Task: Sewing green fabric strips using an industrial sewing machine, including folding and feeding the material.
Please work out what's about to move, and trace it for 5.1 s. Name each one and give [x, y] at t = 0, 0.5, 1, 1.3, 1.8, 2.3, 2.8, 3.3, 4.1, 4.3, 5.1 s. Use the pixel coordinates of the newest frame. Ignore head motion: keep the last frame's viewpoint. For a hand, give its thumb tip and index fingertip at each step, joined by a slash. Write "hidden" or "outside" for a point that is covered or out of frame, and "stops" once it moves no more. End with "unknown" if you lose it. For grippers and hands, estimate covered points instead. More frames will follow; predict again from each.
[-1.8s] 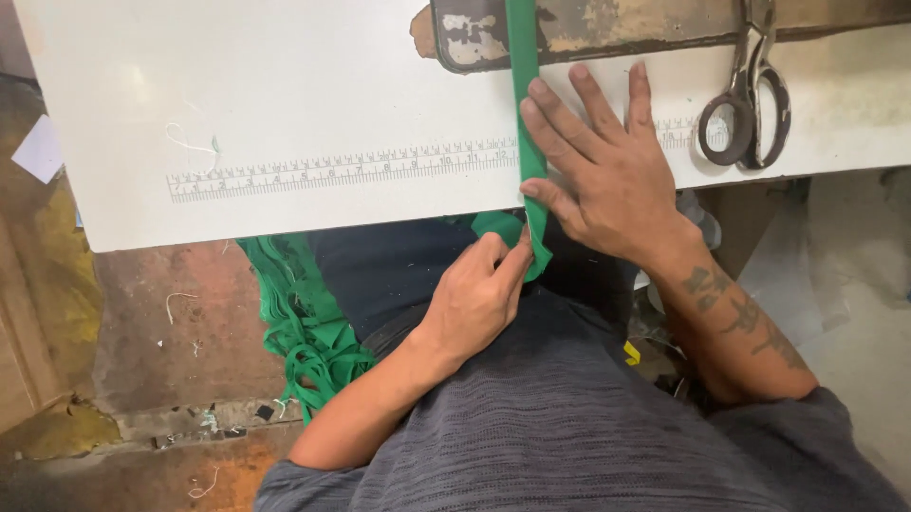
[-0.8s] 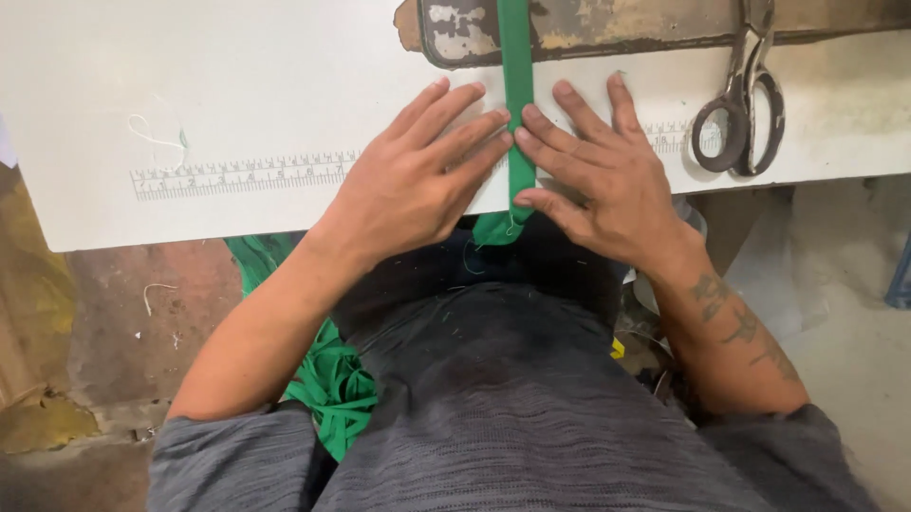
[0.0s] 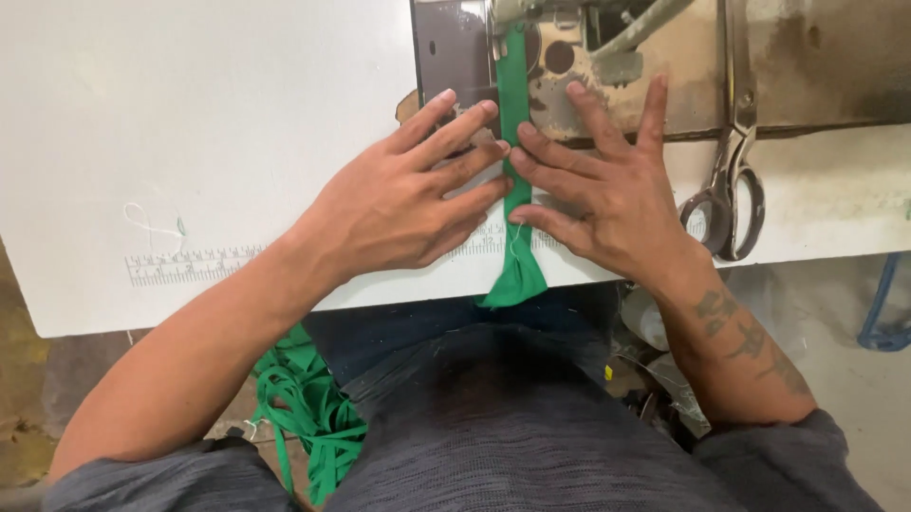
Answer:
folded green fabric strip: [517, 156] [518, 175] [501, 211] [514, 262] [515, 230] [516, 222] [516, 192] [510, 158] [509, 185] [518, 214] [511, 259]
left hand: [490, 217]/[507, 181] [503, 207]/[514, 163] [482, 324]/[473, 307] [487, 336]/[484, 319] [505, 342]/[513, 321] [504, 339]/[509, 323] [508, 272]/[525, 228] [495, 181]/[511, 141] [456, 306]/[447, 298] [477, 320]/[481, 303] [505, 366]/[500, 342]
right hand: [508, 214]/[508, 151] [525, 203]/[525, 143] [503, 331]/[511, 303] [519, 352]/[536, 339] [521, 362]/[528, 361] [498, 288]/[505, 223] [511, 302]/[507, 266] [499, 231]/[497, 185] [465, 303]/[510, 260] [505, 329]/[515, 314] [526, 374]/[541, 372]

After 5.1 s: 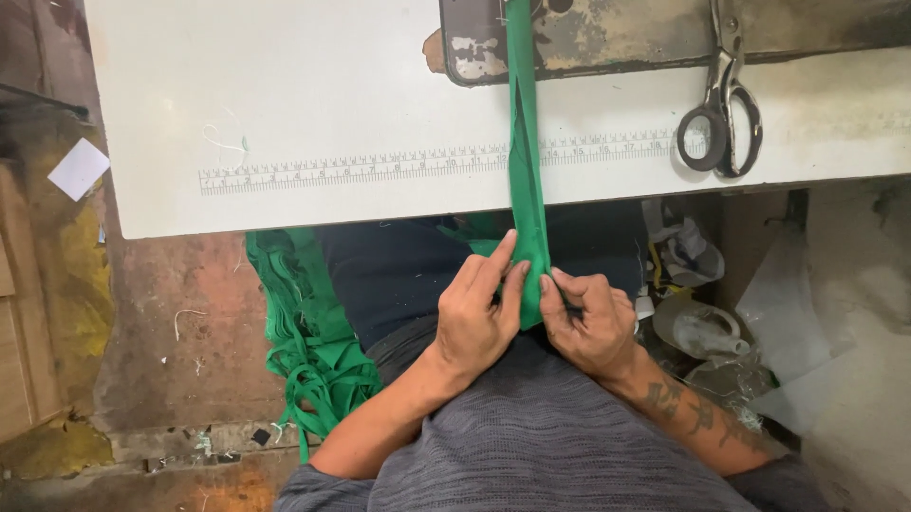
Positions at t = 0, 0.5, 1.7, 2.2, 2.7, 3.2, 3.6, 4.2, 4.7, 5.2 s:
folded green fabric strip: [525, 164] [528, 149] [531, 118] [529, 112] [531, 136] [533, 147] [531, 140] [530, 99] [527, 67] [522, 95]
left hand: [522, 266]/[516, 236] [521, 263]/[526, 254] [528, 252]/[516, 269] [525, 254]/[519, 263] [525, 252]/[521, 257] [523, 258]/[531, 242] [523, 270]/[525, 248] [510, 158]/[526, 124] [497, 104]/[518, 57] [499, 93]/[510, 44]
right hand: [543, 281]/[557, 281] [532, 286]/[543, 278] [533, 196]/[520, 129] [529, 197]/[519, 126] [535, 185]/[537, 133] [535, 189]/[530, 143] [535, 194]/[524, 149] [533, 192]/[524, 148] [526, 128]/[518, 76] [546, 121]/[535, 80]

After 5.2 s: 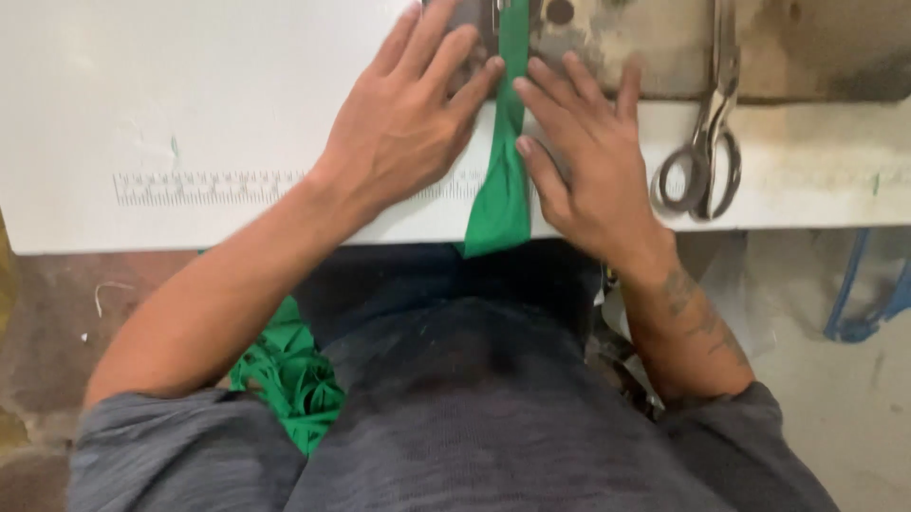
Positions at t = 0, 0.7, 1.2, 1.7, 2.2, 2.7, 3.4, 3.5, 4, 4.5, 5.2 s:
folded green fabric strip: [508, 128] [505, 202] [508, 206] [515, 175] [513, 169] [512, 169] [519, 121] [518, 109] [514, 103] [505, 185] [512, 194]
left hand: [482, 122]/[500, 72] [487, 286]/[478, 258] [490, 286]/[480, 255] [500, 291]/[509, 273] [493, 296]/[506, 276] [499, 287]/[503, 280] [485, 194]/[516, 153] [485, 177]/[516, 133] [482, 127]/[512, 79] [478, 265]/[466, 244] [497, 279]/[507, 267]
right hand: [532, 159]/[525, 114] [518, 295]/[534, 287] [522, 297]/[535, 296] [520, 302]/[532, 302] [535, 269]/[543, 246] [496, 221]/[503, 155] [509, 207]/[513, 134] [508, 190]/[513, 112] [516, 130]/[511, 61] [500, 271]/[518, 244] [509, 304]/[517, 303]

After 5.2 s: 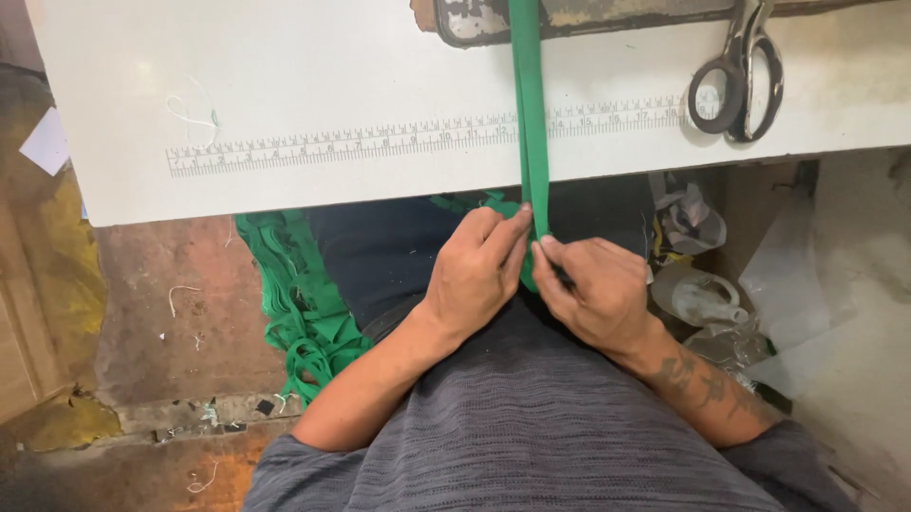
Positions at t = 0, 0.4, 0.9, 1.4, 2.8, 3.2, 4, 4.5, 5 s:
folded green fabric strip: [532, 135] [529, 104] [526, 98] [528, 81] [514, 95] [521, 135] [529, 125] [526, 104] [527, 52]
left hand: [523, 227]/[532, 213] [521, 220]/[527, 216] [520, 218]/[521, 223] [516, 185]/[520, 162] [463, 213]/[457, 204] [500, 219]/[487, 202] [520, 228]/[526, 221] [518, 225]/[511, 226] [512, 108]/[533, 55]
right hand: [538, 253]/[546, 251] [557, 194]/[564, 172] [508, 134]/[509, 42] [520, 180]/[518, 108] [562, 222]/[566, 204] [538, 222]/[551, 216] [535, 248]/[546, 239] [515, 173]/[513, 101] [515, 158]/[517, 89]

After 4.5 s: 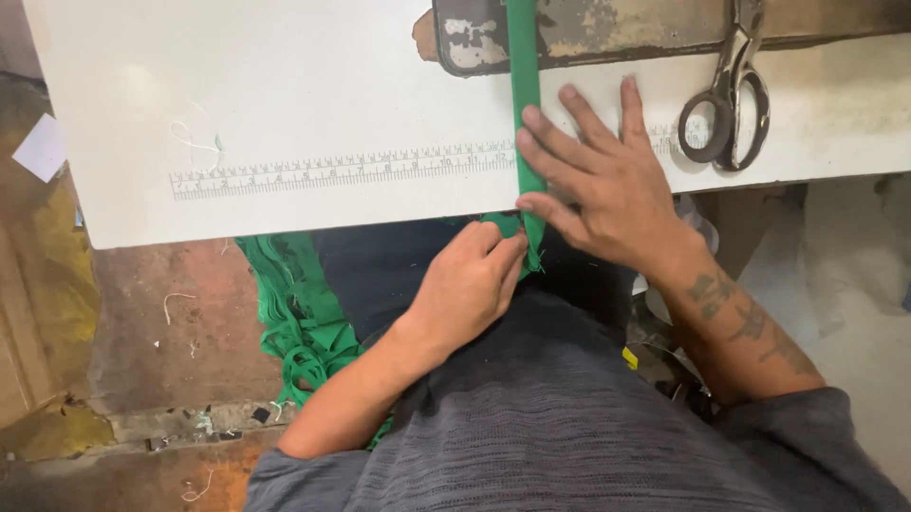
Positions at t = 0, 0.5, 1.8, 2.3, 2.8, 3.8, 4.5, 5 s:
folded green fabric strip: [528, 135] [529, 86] [528, 127] [526, 130] [527, 130] [523, 107] [525, 119] [521, 111]
large metal scissors: [735, 64] [735, 64] [735, 64] [735, 64] [628, 176] [824, 96] [813, 75] [813, 75]
green fabric offcut: hidden hidden hidden [512, 197] [505, 203] [347, 243] stops
left hand: [519, 252]/[513, 253] [515, 142]/[536, 90] [509, 197]/[510, 177] [527, 202]/[515, 169] [548, 215]/[528, 148] [247, 282]/[224, 279] [516, 172]/[490, 175] [511, 178]/[513, 184]
right hand: [517, 201]/[516, 135] [517, 186]/[520, 125] [530, 176]/[542, 154] [607, 135]/[613, 129] [659, 195]/[651, 163] [691, 41]/[713, 29] [545, 158]/[562, 168] [536, 160]/[548, 177]

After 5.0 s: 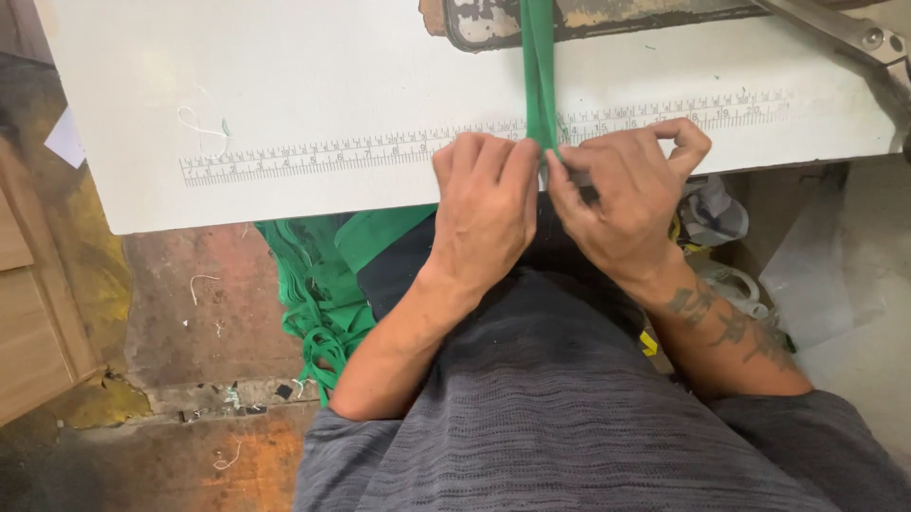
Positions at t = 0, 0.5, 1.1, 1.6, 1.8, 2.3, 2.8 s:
folded green fabric strip: [539, 85] [544, 85] [544, 79] [548, 89] [546, 83] [543, 34] outside
left hand: [527, 158]/[530, 165] [529, 199]/[542, 153] [536, 222]/[543, 164] [528, 234]/[542, 172] [521, 215]/[530, 175] [527, 144]/[544, 91] [501, 57]/[529, 6]
right hand: [555, 138]/[566, 157] [549, 161]/[553, 152] [545, 165]/[550, 154] [548, 175]/[548, 156] [545, 190]/[548, 163] [537, 165]/[535, 128] [530, 83]/[526, 51]

